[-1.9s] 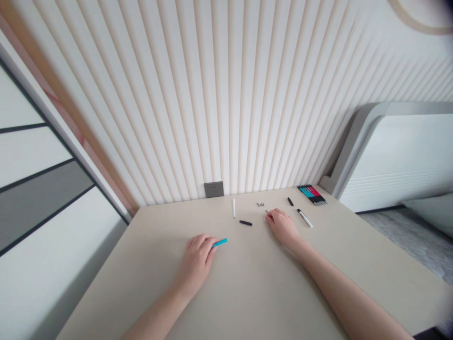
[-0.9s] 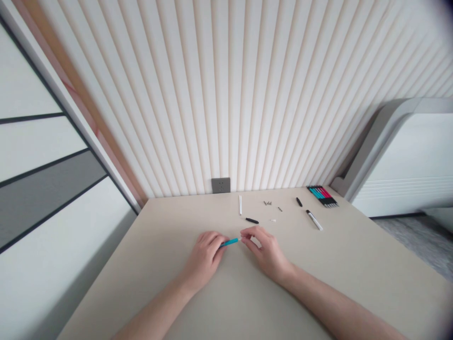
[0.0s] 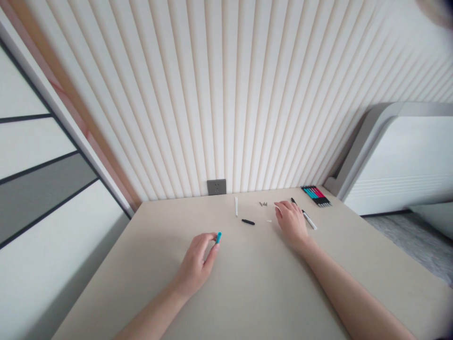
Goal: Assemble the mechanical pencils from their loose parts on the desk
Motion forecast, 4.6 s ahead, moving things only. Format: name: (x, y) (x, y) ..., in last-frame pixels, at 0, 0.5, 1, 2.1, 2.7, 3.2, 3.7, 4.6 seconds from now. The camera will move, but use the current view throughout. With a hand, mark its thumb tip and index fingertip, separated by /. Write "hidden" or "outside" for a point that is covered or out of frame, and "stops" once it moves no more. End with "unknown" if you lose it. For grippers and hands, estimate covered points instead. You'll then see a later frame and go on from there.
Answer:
turquoise pencil barrel: (218, 239) (225, 245) (223, 246) (221, 247) (222, 247) (224, 247) stops
black pencil grip section: (248, 222) (248, 222) (248, 223) (221, 245) (221, 248) stops
thin white lead tube: (237, 206) (237, 206) (237, 206) (237, 206) (242, 214) (245, 206) (272, 194) (261, 204)
thin white lead tube: (236, 207) (236, 207) (236, 207) (236, 207) (236, 216) (250, 219) stops
left hand: (217, 246)/(220, 240) (221, 249)/(227, 246) (218, 249)/(224, 248) (220, 248)/(223, 247) (223, 250)/(226, 247) (224, 252)/(227, 250) stops
right hand: (276, 210)/(272, 206) (274, 210)/(272, 213) (257, 220)/(254, 218) (235, 220)/(233, 217) (242, 220)/(241, 223) (256, 208)/(256, 210) (277, 195)/(277, 198) (270, 208)/(266, 205)

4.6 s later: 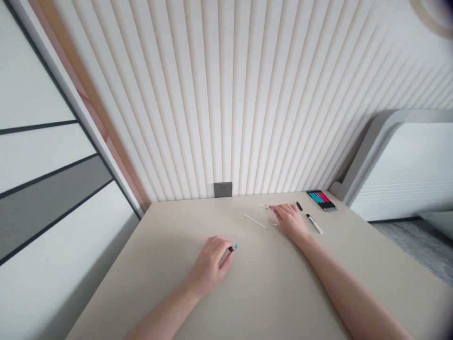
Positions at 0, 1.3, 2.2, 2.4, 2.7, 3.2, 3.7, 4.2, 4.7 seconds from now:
thin white lead tube: (267, 207) (263, 208) (268, 208) (271, 217) (272, 222) (271, 220) (269, 218) (267, 218) (248, 219)
small metal spring: (278, 207) (278, 207) (278, 207) (278, 207) (277, 224) (274, 222) hidden hidden hidden
right hand: (276, 211)/(271, 207) (272, 213)/(268, 211) (275, 211)/(271, 211) (278, 218)/(275, 219) (279, 224)/(277, 225) (278, 220)/(276, 224) (274, 219)/(274, 223) (273, 220)/(272, 224) (254, 224)/(249, 223)

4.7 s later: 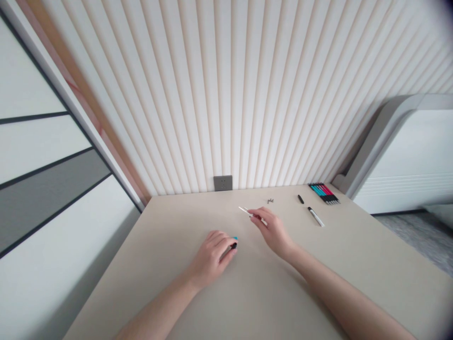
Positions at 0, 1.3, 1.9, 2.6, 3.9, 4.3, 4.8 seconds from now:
turquoise pencil barrel: (235, 238) hidden (236, 239) hidden (229, 240) (225, 233) (234, 241)
thin white lead tube: (248, 212) (235, 240) (246, 228) (243, 238) (248, 220) (244, 229) (246, 239)
left hand: (234, 250)/(238, 245) (234, 249)/(236, 248) (236, 250)/(238, 245) (235, 250)/(238, 248) (227, 241)/(228, 240) (223, 236)/(225, 235) (230, 245)/(232, 243)
right hand: (253, 217)/(248, 216) (237, 243)/(232, 243) (245, 234)/(242, 234) (239, 241)/(237, 242) (254, 226)/(246, 225) (254, 231)/(246, 231) (246, 243)/(240, 237)

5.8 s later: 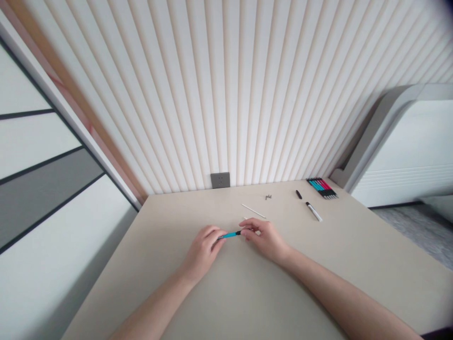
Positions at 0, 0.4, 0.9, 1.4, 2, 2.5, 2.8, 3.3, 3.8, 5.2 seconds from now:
turquoise pencil barrel: (227, 235) (225, 233) (227, 235) (228, 235) (227, 230) (227, 227) (227, 228) (228, 230) (229, 232) (224, 227)
black pencil grip section: (240, 232) (239, 230) (241, 233) (242, 233) (244, 229) (246, 224) (246, 227) (245, 226) (245, 229) (241, 223)
left hand: (224, 239)/(228, 237) (222, 235)/(226, 233) (224, 237)/(227, 235) (224, 238)/(228, 235) (220, 233)/(219, 229) (217, 231)/(217, 229) (216, 231)/(219, 229) (220, 234)/(223, 230) (220, 236)/(223, 232) (216, 230)/(219, 228)
right hand: (243, 231)/(239, 228) (243, 231)/(242, 236) (245, 228)/(248, 240) (246, 229)/(250, 244) (249, 225)/(251, 239) (249, 226)/(247, 224) (249, 228)/(246, 229) (249, 228)/(246, 228) (250, 229)/(251, 236) (259, 218)/(256, 219)

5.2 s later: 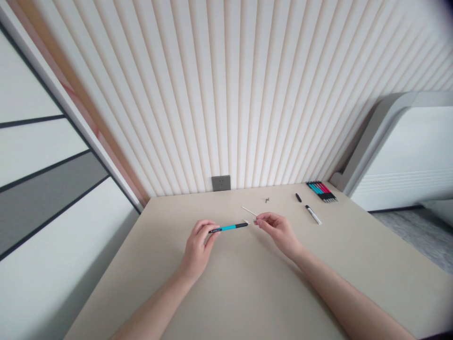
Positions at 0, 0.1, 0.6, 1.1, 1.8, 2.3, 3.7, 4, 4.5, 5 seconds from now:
turquoise pencil barrel: (224, 229) (225, 229) (227, 231) (228, 233) (229, 234) (230, 234) (230, 236) (231, 237) (226, 227) (222, 231)
black pencil grip section: (241, 225) (242, 225) (244, 227) (246, 229) (247, 230) (248, 231) (248, 234) (249, 236) (244, 232) (234, 247)
silver pencil tip cone: (256, 223) (254, 225) (253, 226) (254, 227) (254, 229) (256, 230) (256, 232) hidden hidden hidden
left hand: (217, 232)/(220, 230) (217, 232)/(220, 230) (219, 234)/(222, 233) (221, 236)/(223, 236) (221, 238)/(223, 238) (221, 238)/(223, 238) (223, 238)/(224, 238) (222, 240)/(225, 238) (216, 231)/(212, 220) (219, 229)/(212, 214)
right hand: (259, 221)/(256, 222) (257, 223)/(255, 223) (255, 227)/(253, 228) (255, 228)/(254, 232) (255, 229)/(253, 232) (254, 232)/(253, 232) (256, 234)/(254, 244) (255, 232)/(263, 255) (251, 232)/(249, 248) (239, 257)/(245, 268)

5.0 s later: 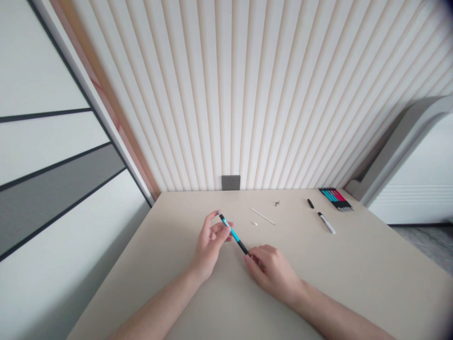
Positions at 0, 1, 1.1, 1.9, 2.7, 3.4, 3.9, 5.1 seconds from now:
turquoise pencil barrel: (231, 230) (239, 233) (239, 233) (239, 234) (233, 232) stops
black pencil grip section: (243, 247) (243, 256) (244, 255) (243, 256) (236, 257) (237, 261) (236, 263) (240, 259)
left hand: (229, 228)/(221, 212) (241, 245)/(234, 216) (241, 247)/(234, 217) (245, 250)/(234, 215) (240, 243)/(231, 214) (243, 248)/(233, 216) (243, 249)/(236, 218) (240, 245)/(225, 213)
right hand: (247, 258)/(253, 270) (246, 265)/(247, 268) (247, 264)/(249, 268) (244, 262)/(250, 267) (256, 247)/(254, 254) (254, 247)/(254, 257) (254, 248)/(256, 259) (250, 257)/(248, 262)

